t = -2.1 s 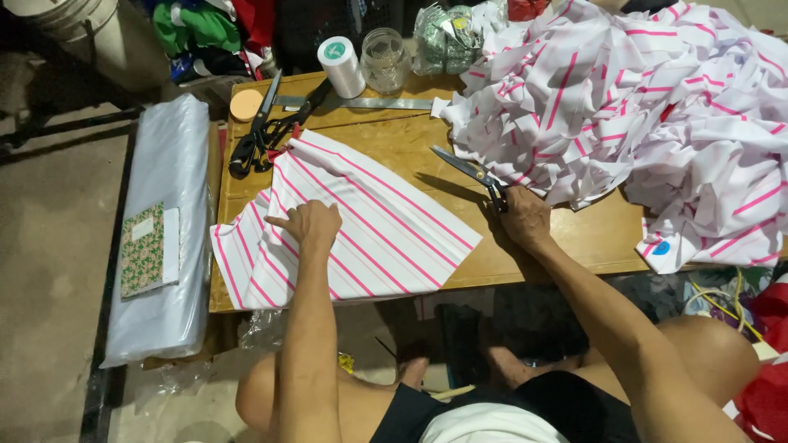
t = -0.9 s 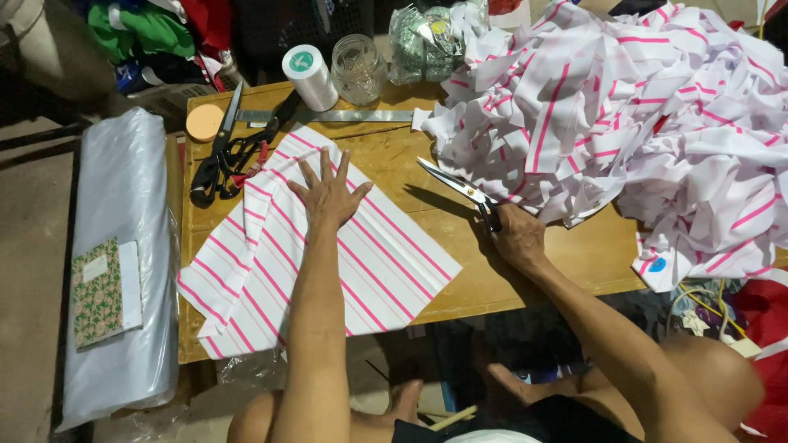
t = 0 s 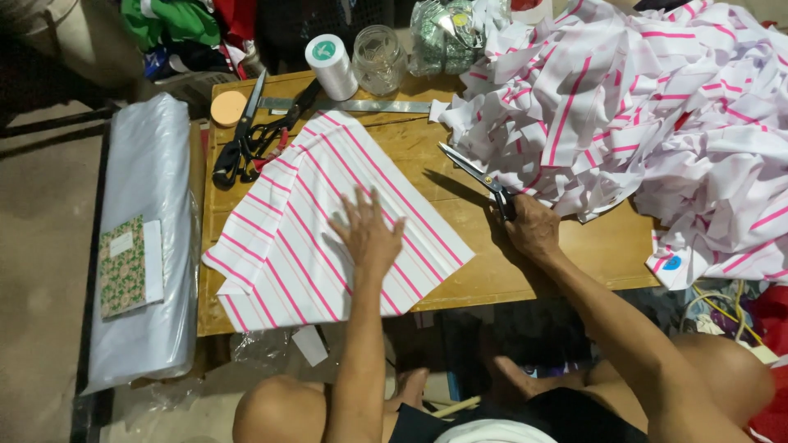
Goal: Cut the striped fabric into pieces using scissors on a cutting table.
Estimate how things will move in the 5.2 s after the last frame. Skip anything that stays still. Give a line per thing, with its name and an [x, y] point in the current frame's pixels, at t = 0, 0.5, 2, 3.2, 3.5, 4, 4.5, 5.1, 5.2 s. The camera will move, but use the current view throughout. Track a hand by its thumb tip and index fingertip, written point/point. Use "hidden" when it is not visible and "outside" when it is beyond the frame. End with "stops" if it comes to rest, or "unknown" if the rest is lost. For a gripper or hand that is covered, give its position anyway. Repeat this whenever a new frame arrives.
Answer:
black-handled scissors: [485, 180] [481, 209] [485, 286] [480, 286] [469, 274] [466, 271] [462, 264] [451, 249] [452, 249]
left hand: [404, 221]/[374, 191] [423, 233]/[399, 206] [435, 255]/[403, 230] [439, 259]/[406, 234] [441, 261]/[408, 232] [441, 262]/[414, 233] stops
right hand: [507, 224]/[512, 207] [487, 242]/[499, 240] [488, 315]/[507, 328] [480, 311]/[501, 322] [471, 301]/[489, 311] [471, 298]/[487, 308] [464, 283]/[478, 295] [450, 266]/[467, 277] [454, 271]/[469, 278]

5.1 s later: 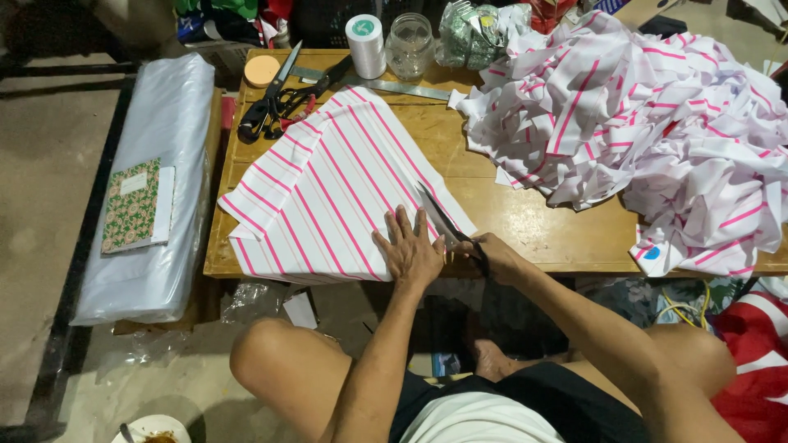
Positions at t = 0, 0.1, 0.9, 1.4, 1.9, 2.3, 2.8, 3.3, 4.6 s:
black-handled scissors: [452, 228] [452, 229] [443, 216] [435, 201] [428, 188] [423, 183] [424, 183] [440, 211] [456, 226]
pink-striped white fabric piece: [340, 193] [340, 193] [340, 193] [340, 193] [340, 193] [340, 193] [340, 192] [354, 205] [366, 223]
left hand: [443, 237]/[421, 210] [443, 238]/[421, 210] [435, 251]/[422, 210] [434, 252]/[422, 208] [439, 251]/[424, 233] [439, 249]/[424, 234] [441, 248]/[425, 228] [464, 282]/[449, 261] [410, 215]/[385, 187]
right hand: [450, 243]/[463, 257] [452, 248]/[464, 258] [438, 230]/[453, 244] [430, 214]/[442, 226] [420, 201]/[435, 212] [419, 198]/[430, 209] [417, 196]/[429, 205] [439, 232]/[448, 243] [454, 243]/[471, 259]

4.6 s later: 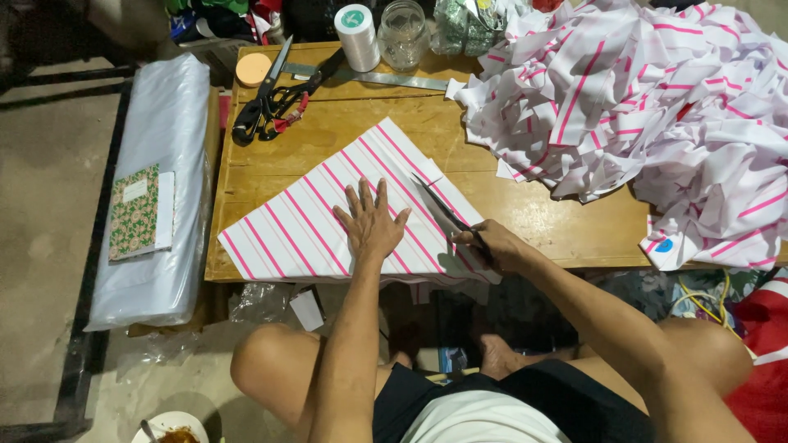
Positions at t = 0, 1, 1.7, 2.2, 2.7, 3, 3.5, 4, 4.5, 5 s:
black-handled scissors: [454, 219] [443, 207] [431, 194] [426, 190] [419, 182] [420, 178] [418, 173] [412, 169] [408, 164] [436, 229]
pink-striped white fabric piece: [363, 219] [362, 220] [362, 220] [362, 220] [362, 220] [362, 220] [362, 220] [362, 220] [362, 220] [343, 227]
left hand: [407, 210]/[381, 182] [409, 212]/[382, 184] [408, 213]/[382, 185] [407, 215]/[381, 185] [405, 217]/[381, 185] [407, 217]/[382, 186] [408, 216]/[382, 186] [409, 215]/[382, 185] [409, 217]/[382, 187] [392, 198]/[373, 172]
right hand: [452, 237]/[470, 253] [443, 225]/[459, 235] [432, 212]/[447, 222] [424, 204]/[440, 216] [416, 192]/[430, 204] [414, 191]/[429, 200] [412, 188]/[428, 196] [409, 184]/[422, 192] [403, 178]/[416, 186] [462, 262]/[461, 250]

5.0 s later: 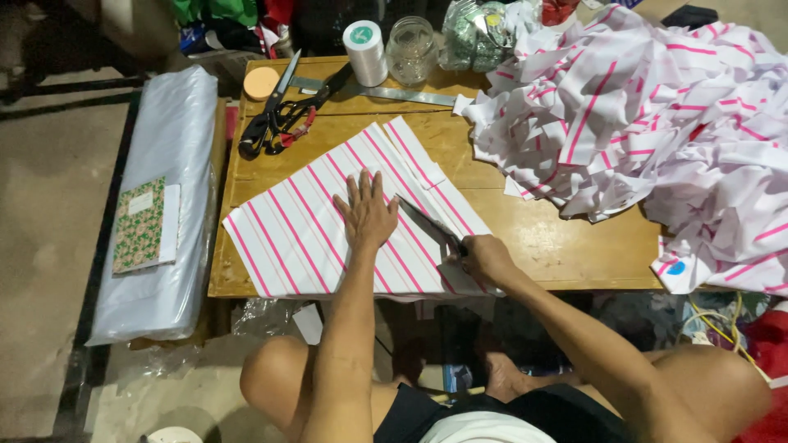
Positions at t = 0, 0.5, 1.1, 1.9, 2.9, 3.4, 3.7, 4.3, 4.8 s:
black-handled scissors: [440, 231] [435, 245] [392, 209] [446, 215] [477, 228] [474, 217] [490, 282] [501, 339] [501, 319]
narrow pink-striped fabric strip: [433, 180] [453, 200] [599, 58] [631, 126] stops
left hand: [397, 200]/[378, 175] [460, 200]/[437, 159] [566, 70]/[566, 43] [378, 218]/[357, 189] [357, 190]/[337, 172] [425, 258]/[400, 230] [426, 258]/[399, 230] [431, 261]/[403, 230] [434, 265]/[407, 234]
right hand: [466, 265]/[464, 253] [449, 268]/[455, 259] [453, 267]/[453, 267] [464, 248]/[467, 241] [478, 263]/[491, 259] [474, 252]/[487, 247] [485, 313]/[502, 328] [505, 359]/[522, 380] [496, 340]/[511, 355]

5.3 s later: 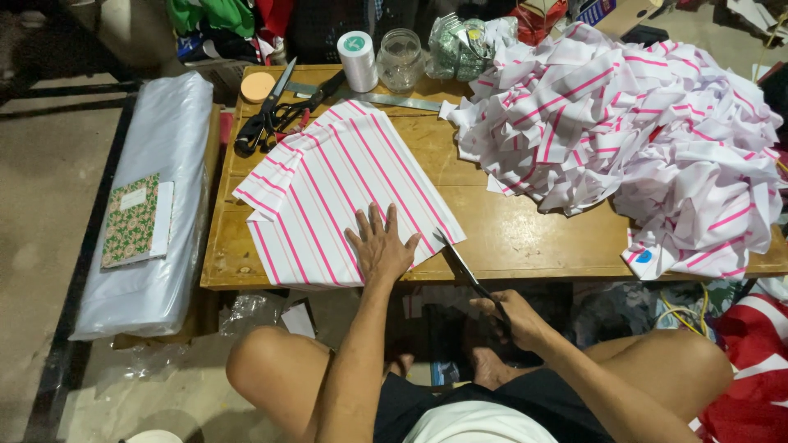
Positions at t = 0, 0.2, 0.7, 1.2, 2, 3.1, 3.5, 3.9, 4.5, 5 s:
black-handled scissors: [474, 283] [473, 283] [467, 275] [457, 262] [448, 252] [441, 235] [435, 224] [429, 213] [425, 209] [421, 200]
left hand: [418, 234]/[391, 208] [419, 235]/[391, 207] [419, 236]/[391, 210] [420, 239]/[391, 210] [423, 242]/[394, 211] [425, 246]/[396, 214] [424, 247]/[396, 214] [417, 256]/[396, 215] stops
right hand: [471, 300]/[487, 316] [471, 304]/[487, 319] [465, 290]/[478, 304] [451, 277]/[464, 291] [443, 270]/[458, 284] [436, 251]/[449, 265] [429, 239]/[443, 252] [419, 222]/[433, 237] [419, 219]/[430, 233] [417, 215]/[428, 227]

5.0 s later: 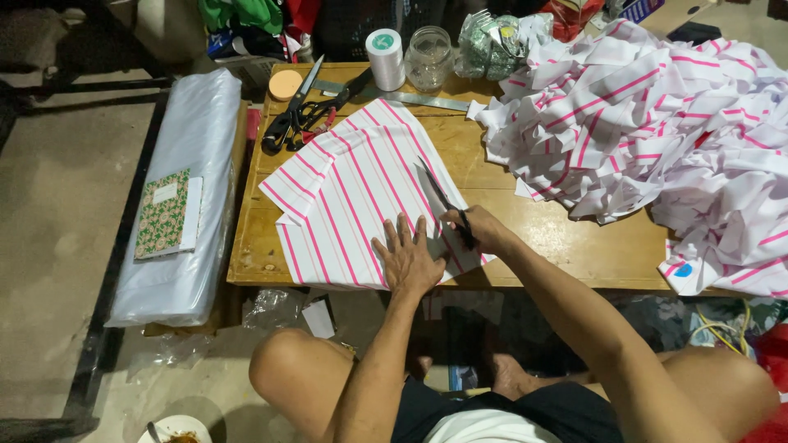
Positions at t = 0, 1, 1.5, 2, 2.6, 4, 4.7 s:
black-handled scissors: [447, 204] [440, 194] [437, 183] [446, 199] [466, 231] [462, 219] [455, 208]
pink-striped white fabric piece: [368, 199] [368, 199] [368, 199] [372, 205] [378, 219] [384, 224] [384, 224]
left hand: [442, 263]/[421, 219] [450, 256]/[423, 221] [452, 253]/[424, 220] [469, 273]/[441, 245] [436, 233]/[409, 202] stops
right hand: [442, 219]/[453, 232] [433, 204]/[444, 217] [429, 194]/[439, 202] [442, 216]/[453, 227] [461, 247]/[477, 261] [453, 234]/[466, 246] [446, 223]/[460, 235]

